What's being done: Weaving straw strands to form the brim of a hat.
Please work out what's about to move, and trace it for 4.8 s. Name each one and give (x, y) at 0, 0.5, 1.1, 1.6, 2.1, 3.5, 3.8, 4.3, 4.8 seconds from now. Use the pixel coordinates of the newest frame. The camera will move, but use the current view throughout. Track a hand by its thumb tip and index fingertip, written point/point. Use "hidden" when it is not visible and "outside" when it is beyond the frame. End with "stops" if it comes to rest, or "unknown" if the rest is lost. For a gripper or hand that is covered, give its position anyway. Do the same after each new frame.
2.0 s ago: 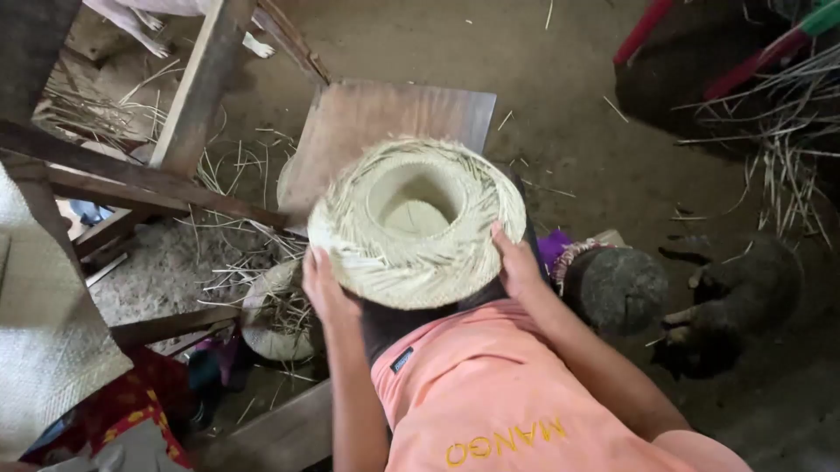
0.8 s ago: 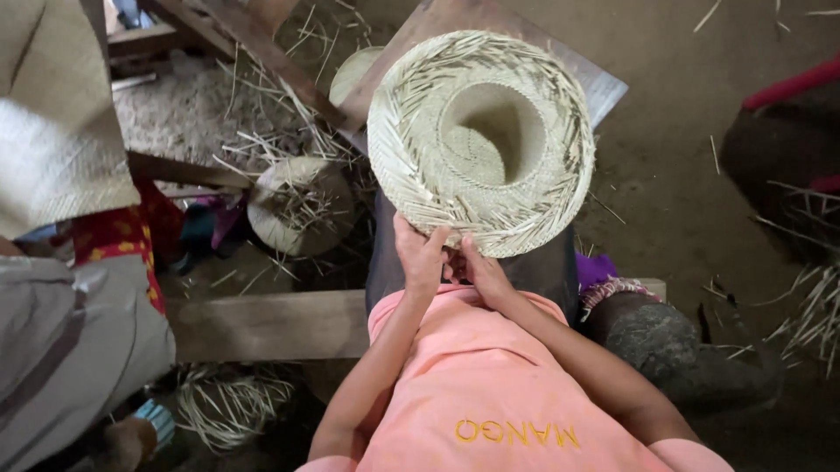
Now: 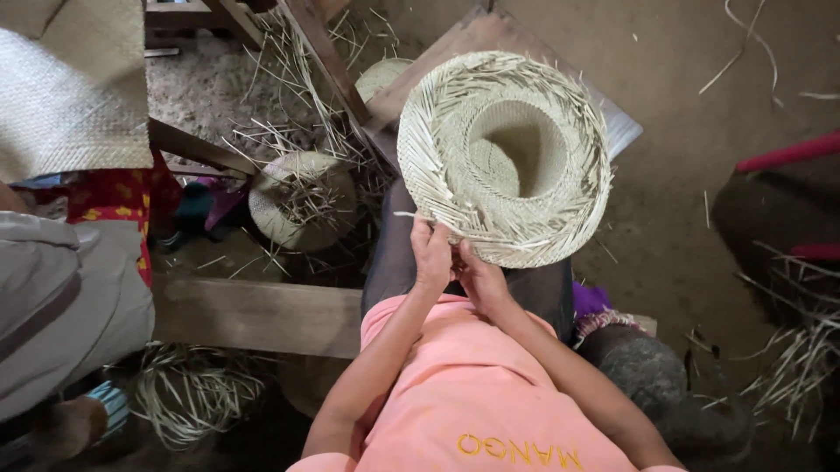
woven straw hat: (505, 157) (514, 158) (520, 157) (526, 155) (515, 160) (534, 165) (536, 167) (542, 166) (533, 158)
left hand: (440, 220)/(439, 207) (443, 207)/(446, 198) (461, 201)/(451, 184) (465, 201)/(461, 183) (433, 190)/(438, 194) (448, 190)/(451, 189) (462, 194)/(452, 186) (475, 206)/(464, 194) (470, 214)/(467, 207)
right hand: (465, 240)/(447, 243) (473, 242)/(464, 241) (470, 212)/(471, 210) (488, 209)/(480, 215) (471, 221)/(477, 226) (489, 231)/(486, 228) (482, 228)/(484, 229) (495, 223)/(491, 218) (491, 225)/(485, 226)

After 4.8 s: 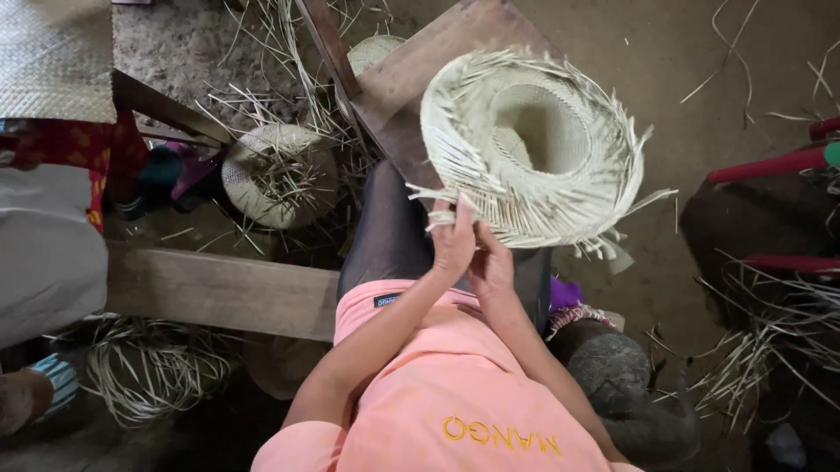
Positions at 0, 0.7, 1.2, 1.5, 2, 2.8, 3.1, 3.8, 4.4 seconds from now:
left hand: (463, 200)/(461, 192) (454, 176)/(462, 179) (448, 168)/(446, 165) (478, 198)/(470, 192) (468, 192)/(466, 189) (474, 191)/(463, 176) (468, 191)/(462, 187) (460, 194)/(455, 188) (449, 187)/(441, 182)
right hand: (483, 213)/(476, 214) (486, 213)/(479, 210) (485, 214)/(484, 216) (492, 204)/(490, 199) (496, 214)/(490, 212) (493, 221)/(486, 224) (502, 220)/(496, 229) (484, 217)/(478, 219) (486, 225)/(478, 227)

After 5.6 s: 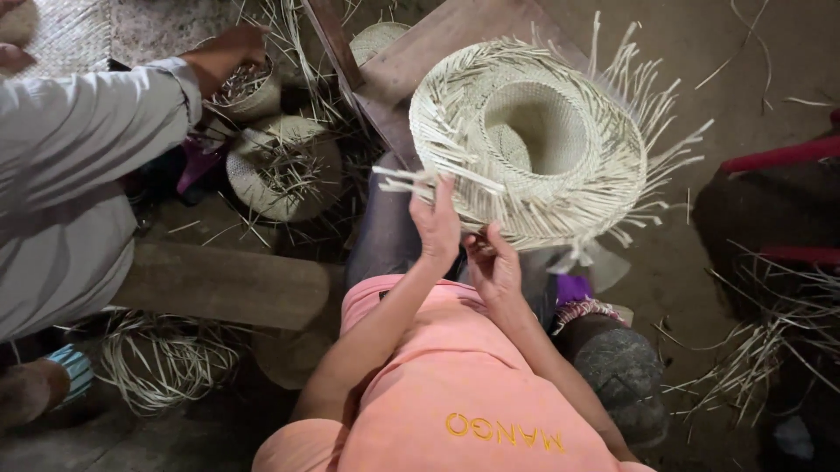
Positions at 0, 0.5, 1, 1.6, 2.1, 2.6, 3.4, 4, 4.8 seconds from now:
left hand: (451, 180)/(444, 170) (444, 167)/(440, 167) (451, 182)/(449, 178) (456, 186)/(454, 179) (470, 186)/(456, 171) (445, 177)/(444, 173) (462, 175)/(458, 169) (452, 174)/(453, 181) (450, 170)/(455, 183)

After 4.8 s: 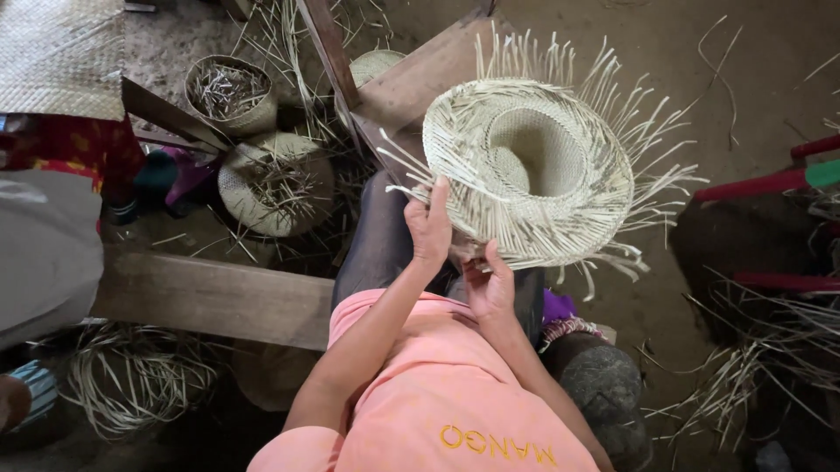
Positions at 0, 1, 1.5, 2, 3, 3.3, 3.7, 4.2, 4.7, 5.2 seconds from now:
left hand: (442, 186)/(446, 199) (455, 212)/(454, 207) (444, 185)/(443, 180) (448, 183)/(447, 179) (466, 198)/(462, 186) (450, 176)/(448, 177) (462, 201)/(460, 195) (468, 209)/(463, 196) (451, 191)/(452, 183) (455, 182)/(456, 174)

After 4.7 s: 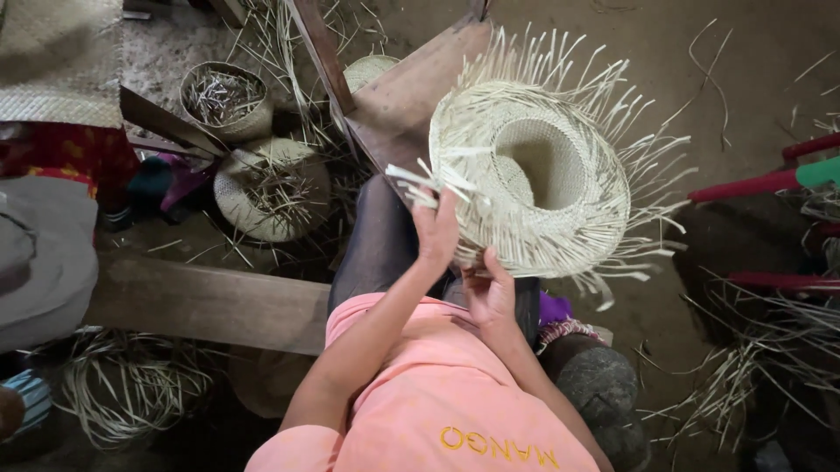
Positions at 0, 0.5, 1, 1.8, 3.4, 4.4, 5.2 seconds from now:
woven straw hat: (529, 177) (531, 180) (523, 183) (512, 188) (500, 187) (500, 155) (497, 157)
left hand: (446, 194)/(446, 186) (450, 184)/(450, 177) (445, 166)/(450, 169) (350, 119)/(353, 122) outside (480, 230)/(437, 195) (484, 260)/(450, 219)
right hand: (489, 241)/(482, 245) (481, 246)/(477, 246) (497, 269)/(484, 271) (501, 275)/(497, 272) (501, 265)/(483, 267) (458, 240)/(448, 242) (454, 246)/(443, 246)

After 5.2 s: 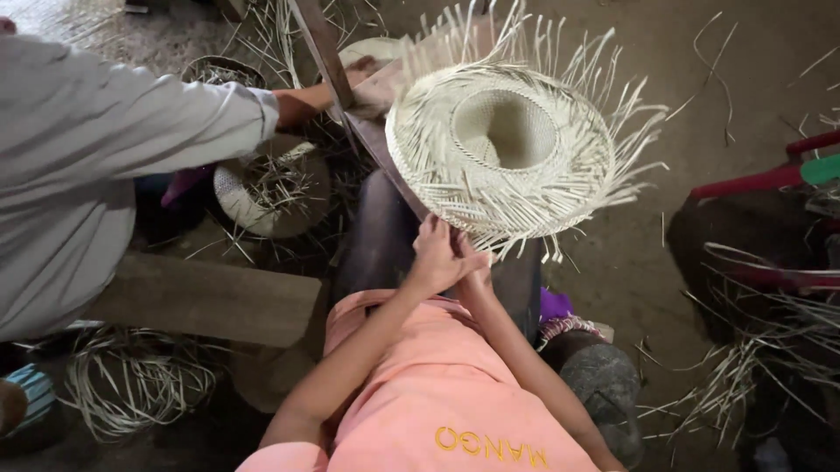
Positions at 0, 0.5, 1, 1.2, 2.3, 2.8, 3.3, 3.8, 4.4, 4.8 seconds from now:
woven straw hat: (500, 149) (489, 147) (507, 136) (507, 141) (498, 155) (497, 157) (488, 161) (483, 168) stops
left hand: (485, 254)/(451, 213) (442, 162)/(414, 163) (458, 119)/(455, 143) (458, 154)/(449, 138) (448, 160)/(453, 165) (454, 203)/(462, 182) (453, 184)/(462, 194) (444, 199)/(446, 200) (412, 200)/(419, 212) (431, 204)/(440, 212)
right hand: (455, 241)/(444, 241) (434, 242)/(426, 256) (461, 334)/(468, 342) (595, 452)/(529, 445) (491, 157)/(495, 159) (475, 187)/(478, 188) (473, 190)/(476, 190) (461, 208)/(466, 211) (433, 207)/(436, 212) (453, 196)/(456, 201)

